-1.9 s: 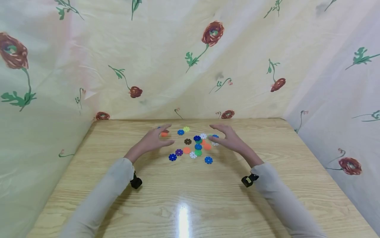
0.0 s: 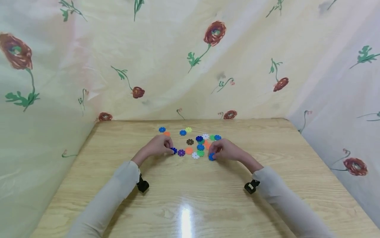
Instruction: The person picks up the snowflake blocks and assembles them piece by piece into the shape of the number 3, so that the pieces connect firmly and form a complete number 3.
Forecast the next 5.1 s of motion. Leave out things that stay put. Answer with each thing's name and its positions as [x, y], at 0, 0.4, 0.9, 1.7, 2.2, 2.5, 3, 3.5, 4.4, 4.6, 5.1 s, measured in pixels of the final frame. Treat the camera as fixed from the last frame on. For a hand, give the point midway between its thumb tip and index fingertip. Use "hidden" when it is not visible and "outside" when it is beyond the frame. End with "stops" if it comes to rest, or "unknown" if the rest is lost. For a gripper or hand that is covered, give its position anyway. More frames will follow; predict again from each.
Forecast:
dark blue snowflake block: [174, 151] [179, 144] [184, 132] [190, 130] [191, 131] [191, 131] [190, 131] [188, 132] stops
light blue snowflake block: [211, 157] [209, 145] [204, 135] [198, 129] [198, 130] [197, 130] [197, 130] [194, 131] [192, 135] stops
green snowflake block: [201, 153] [201, 153] [201, 153] [201, 153] [201, 153] [201, 153] [201, 153] [201, 153] [200, 153] [201, 151] [199, 134]
left hand: [179, 151] [184, 144] [190, 131] [195, 129] [196, 130] [196, 130] [196, 130] [193, 131] stops
right hand: [218, 156] [215, 145] [213, 135] [206, 130] [204, 130] [204, 130] [203, 130] [201, 132] [205, 154] [207, 151] [205, 133]

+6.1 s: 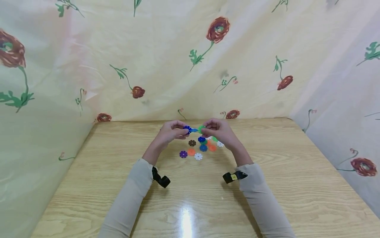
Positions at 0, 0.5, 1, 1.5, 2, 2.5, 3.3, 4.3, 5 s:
dark blue snowflake block: [187, 130] [189, 131] [190, 131] [188, 130] [190, 131] [186, 138] stops
green snowflake block: [202, 130] [202, 130] [202, 130] [200, 129] [200, 127] [196, 131] [192, 128] stops
white snowflake block: [198, 157] [198, 157] [198, 157] [198, 157] [198, 157] [198, 157] [197, 156] [200, 133] [202, 125]
right hand: [208, 129] [208, 129] [208, 129] [206, 128] [207, 126] [204, 129] [203, 154] [206, 132] [207, 124]

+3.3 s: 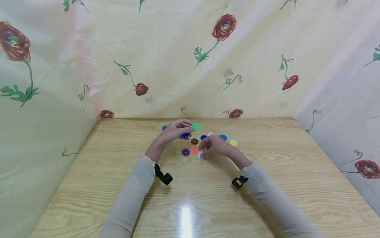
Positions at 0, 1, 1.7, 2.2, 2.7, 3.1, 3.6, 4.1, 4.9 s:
dark blue snowflake block: [186, 136] [188, 136] [188, 136] [185, 133] [184, 134] [183, 134] [183, 134] [180, 132] [179, 132]
green snowflake block: [196, 127] [195, 125] [196, 125] [194, 124] [193, 123] [192, 124] [192, 123] [189, 121] [188, 121]
white snowflake block: [200, 155] [204, 131] [206, 124] [202, 123] [200, 123] [199, 124] [197, 124] [195, 121] [194, 122]
left hand: [200, 128] [199, 127] [200, 127] [199, 123] [198, 122] [197, 122] [196, 122] [195, 119] [194, 120]
right hand: [206, 153] [210, 131] [210, 123] [208, 123] [205, 122] [204, 124] [203, 124] [203, 122] [200, 150]

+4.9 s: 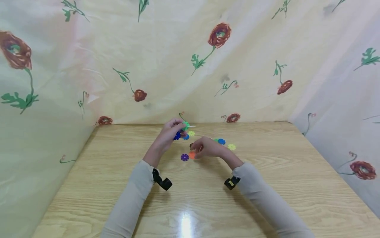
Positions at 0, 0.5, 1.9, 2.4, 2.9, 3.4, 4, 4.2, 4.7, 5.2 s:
orange snowflake block: [192, 155] [193, 156] [199, 129] [199, 130] [199, 131] [198, 130] [197, 129] stops
right hand: [198, 154] [199, 157] [205, 128] [205, 129] [204, 130] [204, 128] [204, 128] [204, 128] [202, 129] [201, 127]

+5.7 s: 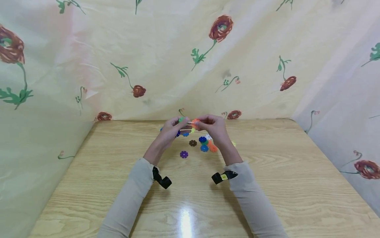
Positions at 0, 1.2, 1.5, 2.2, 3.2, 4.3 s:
dark blue snowflake block: [178, 134] [172, 140] [170, 139] [171, 140] [172, 142] [178, 147]
green snowflake block: [181, 120] [178, 130] [176, 129] [177, 129] [177, 131] [179, 134]
orange snowflake block: [195, 123] [190, 124] [188, 122] stops
purple snowflake block: [184, 154] [184, 154] [184, 154] [185, 155] [194, 126] [193, 124]
right hand: [202, 121] [198, 128] [195, 144] [191, 156] [200, 126] [199, 124]

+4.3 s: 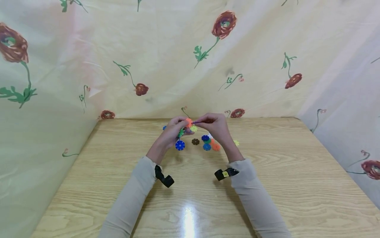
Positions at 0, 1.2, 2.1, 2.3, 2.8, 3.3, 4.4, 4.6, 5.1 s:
light blue snowflake block: [207, 147] [207, 147] [207, 146] [206, 147] [202, 138] [200, 125] stops
right hand: [202, 122] [200, 122] [212, 146] [211, 148] [207, 137] [207, 124] stops

